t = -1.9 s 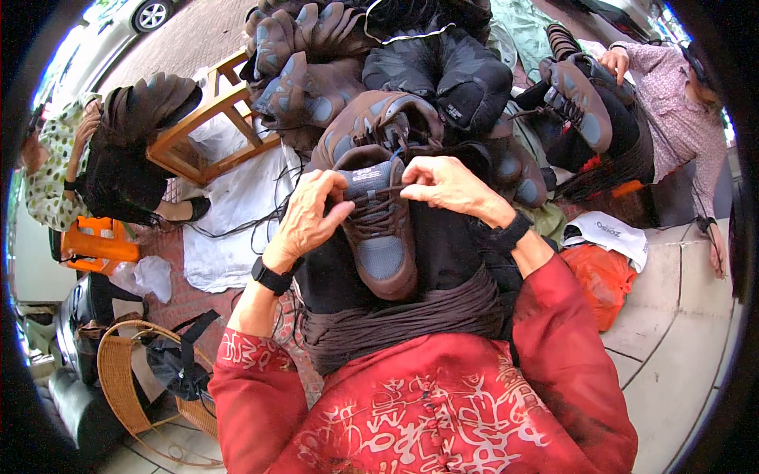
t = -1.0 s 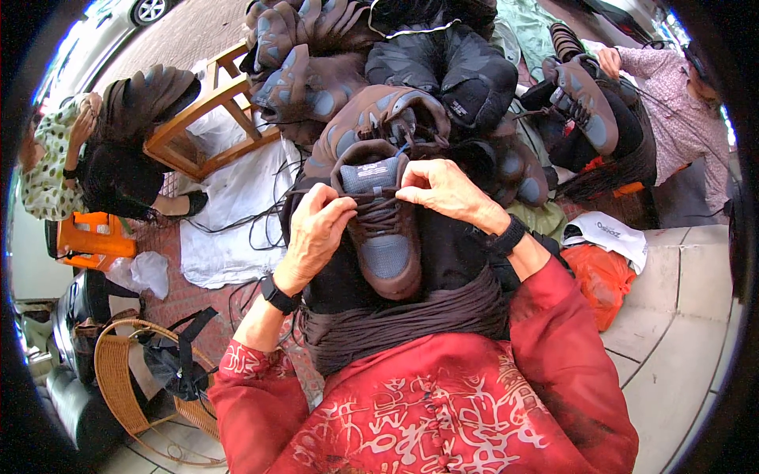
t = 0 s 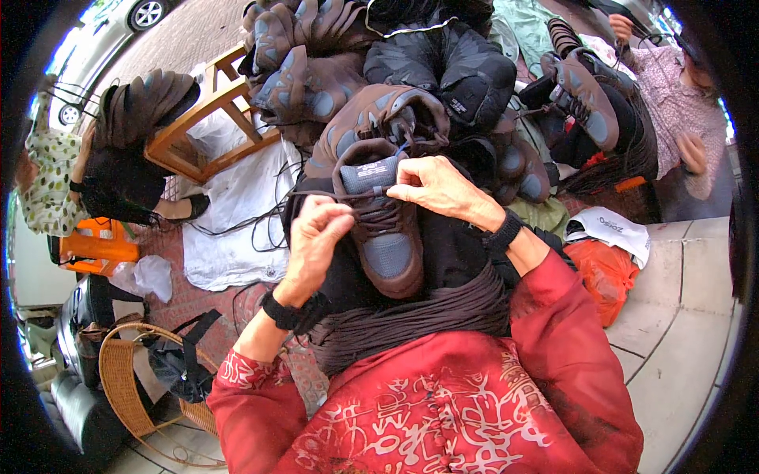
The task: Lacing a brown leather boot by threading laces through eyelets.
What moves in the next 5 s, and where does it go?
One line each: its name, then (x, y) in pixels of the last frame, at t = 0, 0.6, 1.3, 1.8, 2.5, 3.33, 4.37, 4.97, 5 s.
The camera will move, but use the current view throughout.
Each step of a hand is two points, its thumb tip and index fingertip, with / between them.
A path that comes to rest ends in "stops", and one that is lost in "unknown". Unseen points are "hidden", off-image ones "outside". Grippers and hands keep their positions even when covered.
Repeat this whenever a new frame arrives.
left hand: (351, 221)/(351, 215) (345, 222)/(341, 199) (355, 202)/(354, 194) (353, 203)/(355, 193) (357, 199)/(353, 194) (342, 192)/(334, 190) (359, 210)/(335, 187) (344, 204)/(338, 175) (342, 202)/(336, 172)
right hand: (391, 193)/(406, 191) (429, 188)/(442, 191) (414, 189)/(423, 185) (402, 190)/(410, 201) (406, 181)/(414, 178) (408, 184)/(416, 179) (403, 189)/(409, 183) (415, 175)/(413, 169) (418, 171)/(416, 166)

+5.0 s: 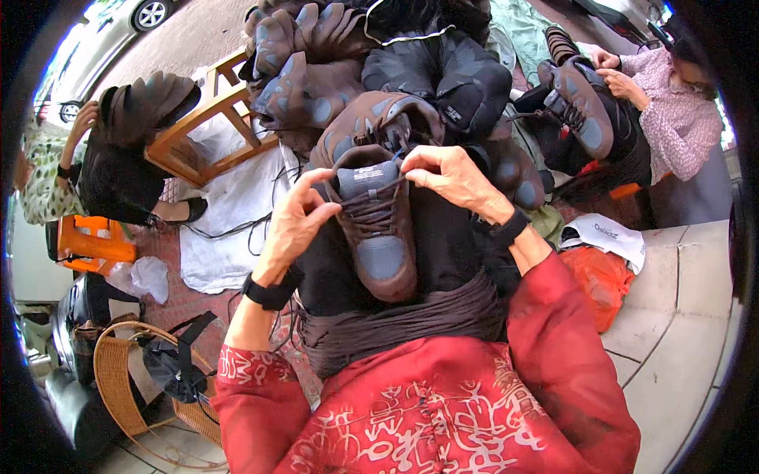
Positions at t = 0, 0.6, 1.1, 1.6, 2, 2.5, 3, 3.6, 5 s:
dark brown shoelace: (372, 207) (367, 213) (382, 203) (371, 216) (374, 208) (377, 225) (374, 226) (371, 220) (373, 216)
left hand: (337, 207)/(331, 177) (336, 225)/(332, 219) (393, 212)/(382, 210) (405, 273)/(397, 268) (399, 234)/(390, 232) (449, 339)/(437, 335) (458, 347)/(469, 326) (349, 228)/(347, 222) (354, 220)/(353, 213)
right hand: (411, 177)/(409, 172) (392, 206)/(397, 201) (384, 248)/(385, 243) (396, 208)/(411, 212) (404, 323)/(419, 315) (403, 199)/(407, 216) (391, 253)/(402, 243) (395, 225)/(395, 216) (391, 213)/(391, 207)

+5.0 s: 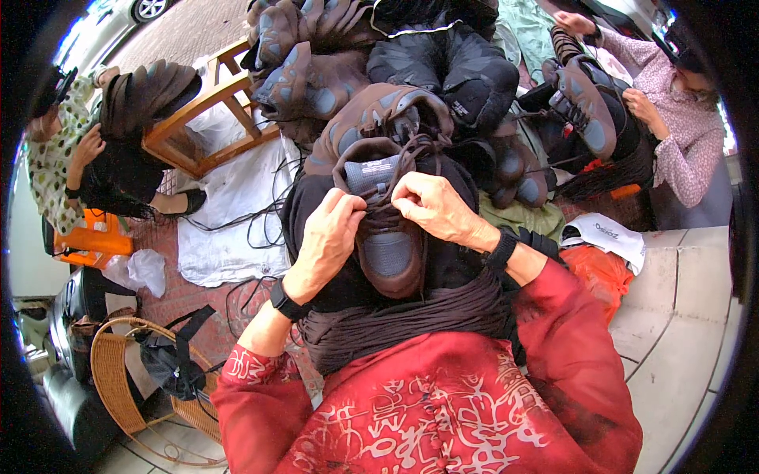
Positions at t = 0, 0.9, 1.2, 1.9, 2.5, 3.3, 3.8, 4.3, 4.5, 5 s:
dark brown shoelace: (381, 210) (384, 209) (386, 208) (376, 207) (368, 212) (364, 224) (366, 218) (373, 218) (368, 215) (390, 280)
left hand: (361, 214)/(360, 206) (355, 216)/(357, 212) (359, 218)/(354, 219) (357, 226)/(354, 212) (359, 262)/(350, 252) (367, 382)/(344, 371) (351, 221)/(341, 226) (301, 269)/(284, 248) (347, 255)/(336, 242) (411, 233)/(401, 220)
right hand: (399, 207)/(399, 201) (420, 196)/(416, 190) (416, 207)/(416, 201) (396, 219)/(395, 208) (396, 224)/(397, 218) (389, 224)/(395, 221) (389, 224)/(393, 220) (402, 223)/(404, 219) (386, 227)/(394, 214) (375, 438)/(386, 422)

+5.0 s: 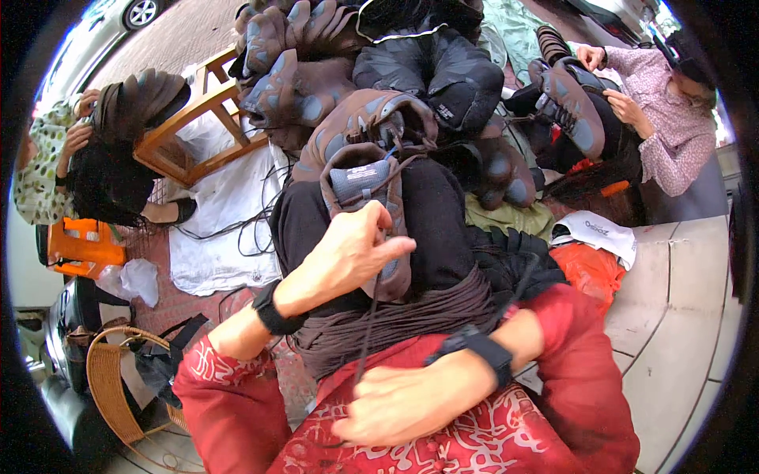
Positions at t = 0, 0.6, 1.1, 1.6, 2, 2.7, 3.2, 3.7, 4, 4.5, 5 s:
dark brown shoelace: (375, 284) (353, 232) (368, 213) (335, 237) (302, 291) (354, 246) (347, 226) (348, 225) (349, 226) (360, 224) (360, 225)
left hand: (395, 237)/(385, 225) (253, 285)/(251, 279) (355, 222)/(348, 244) (301, 263)/(296, 262) (170, 295)/(170, 290) (288, 230)/(282, 209) (337, 225)/(338, 233) (336, 224)/(333, 235) (339, 220)/(336, 229) (338, 231)/(340, 199) (338, 231)/(338, 205)
right hand: (368, 440)/(378, 424) (388, 235)/(380, 226) (409, 199)/(402, 195) (346, 238)/(334, 221) (318, 302)/(329, 291) (366, 235)/(365, 223) (361, 236)/(357, 217) (356, 242)/(355, 222) (356, 245)/(353, 224) (367, 209)/(362, 203) (358, 207)/(356, 203)

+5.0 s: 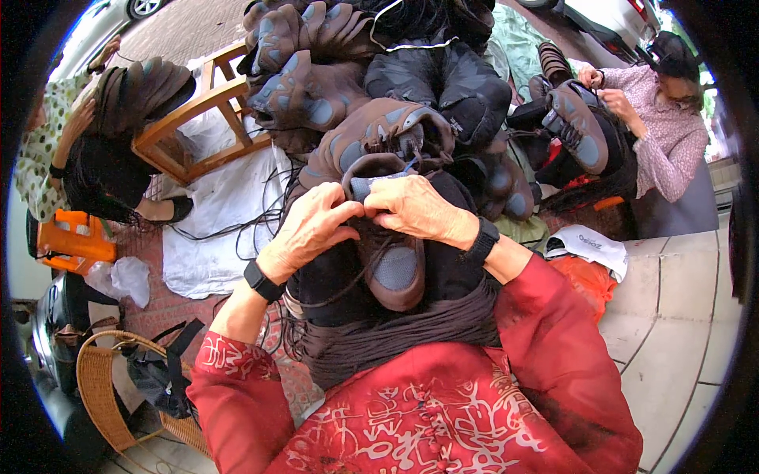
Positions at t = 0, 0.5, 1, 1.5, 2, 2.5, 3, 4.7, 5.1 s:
dark brown shoelace: (377, 233) (389, 212) (386, 219) (381, 224) (384, 219) (391, 218) (390, 216) (402, 217) (382, 225)
left hand: (354, 238)/(357, 213) (355, 263)/(353, 237) (365, 247)/(355, 232) (354, 229)/(349, 231) (346, 228)/(344, 229) (367, 226)/(374, 210) (363, 226)/(366, 212) (401, 210)/(403, 200) (355, 224)/(352, 223)
right hand: (377, 216)/(374, 211) (522, 132)/(526, 135) (419, 207)/(424, 200) (411, 210)/(412, 196) (419, 188)/(419, 183) (424, 191)/(421, 188) (557, 186)/(554, 182) (418, 207)/(417, 201) (407, 210)/(408, 199)

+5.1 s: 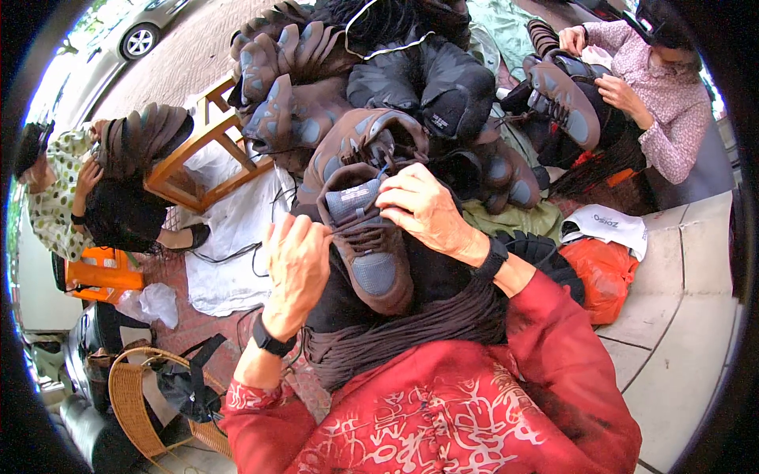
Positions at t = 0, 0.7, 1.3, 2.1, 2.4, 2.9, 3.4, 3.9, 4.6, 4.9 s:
left hand: (337, 235)/(332, 234) (347, 198)/(342, 167) (355, 211)/(351, 175) (356, 208)/(354, 192) (346, 210)/(349, 199) (336, 230)/(320, 203) (189, 251)/(190, 249) (324, 222)/(317, 203) (333, 221)/(330, 205) (328, 231)/(320, 202)
right hand: (385, 215)/(384, 204) (378, 211)/(379, 205) (378, 208)/(380, 204) (373, 204)/(362, 189) (368, 198)/(366, 187) (418, 259)/(410, 228) (396, 240)/(384, 220) (392, 204)/(386, 192) (392, 202)/(398, 198) (395, 200)/(401, 196)

